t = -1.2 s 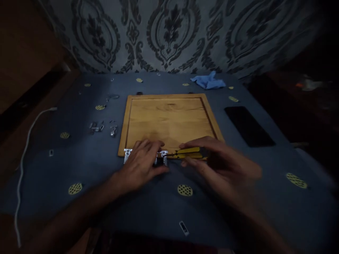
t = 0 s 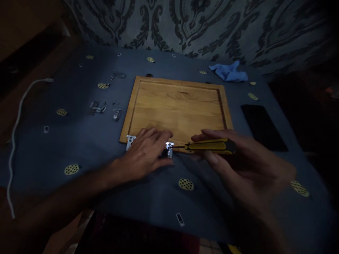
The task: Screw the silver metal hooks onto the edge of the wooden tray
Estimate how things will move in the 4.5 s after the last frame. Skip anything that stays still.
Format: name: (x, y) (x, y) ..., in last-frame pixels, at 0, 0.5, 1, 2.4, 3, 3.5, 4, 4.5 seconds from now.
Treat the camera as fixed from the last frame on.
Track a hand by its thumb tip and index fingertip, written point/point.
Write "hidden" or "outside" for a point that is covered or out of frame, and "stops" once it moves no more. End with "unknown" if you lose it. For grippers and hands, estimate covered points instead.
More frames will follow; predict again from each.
yellow and black screwdriver: (204, 146) (204, 150) (222, 149) (209, 151) (213, 152) (212, 150) (204, 156) (208, 153)
right hand: (196, 150)/(202, 133) (196, 152)/(199, 138) (207, 147)/(221, 143) (193, 149)/(210, 149) (200, 150)/(214, 151) (200, 146)/(213, 142) (196, 158)/(193, 146) (199, 154)/(199, 144)

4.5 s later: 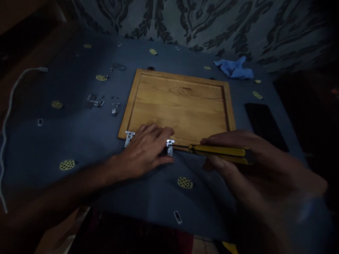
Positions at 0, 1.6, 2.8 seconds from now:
right hand: (202, 152)/(204, 142) (194, 146)/(208, 143) unknown

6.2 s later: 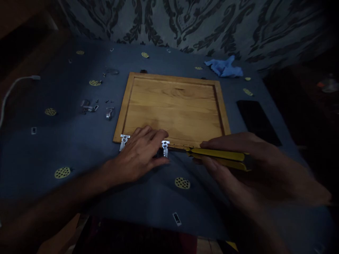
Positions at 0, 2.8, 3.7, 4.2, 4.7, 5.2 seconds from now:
yellow and black screwdriver: (212, 155) hidden (204, 156) (208, 154) (204, 154) (205, 153)

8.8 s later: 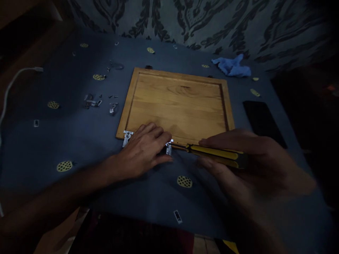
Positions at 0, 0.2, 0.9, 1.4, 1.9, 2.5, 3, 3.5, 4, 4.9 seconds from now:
yellow and black screwdriver: (210, 153) (209, 154) (208, 155) (213, 155) (247, 163) (216, 155) (214, 159) (209, 154) (208, 156) (230, 157)

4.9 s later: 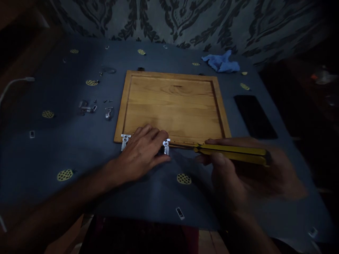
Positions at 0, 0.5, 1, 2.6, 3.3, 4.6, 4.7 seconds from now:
yellow and black screwdriver: (222, 152) (210, 150) (204, 151) (210, 152) (205, 152) (210, 147) (209, 148)
right hand: (205, 155)/(215, 145) (195, 152)/(207, 142) (185, 149)/(188, 142) (191, 152)/(200, 143) (190, 151)/(185, 146) (198, 148)/(199, 138) (197, 148)/(197, 139)

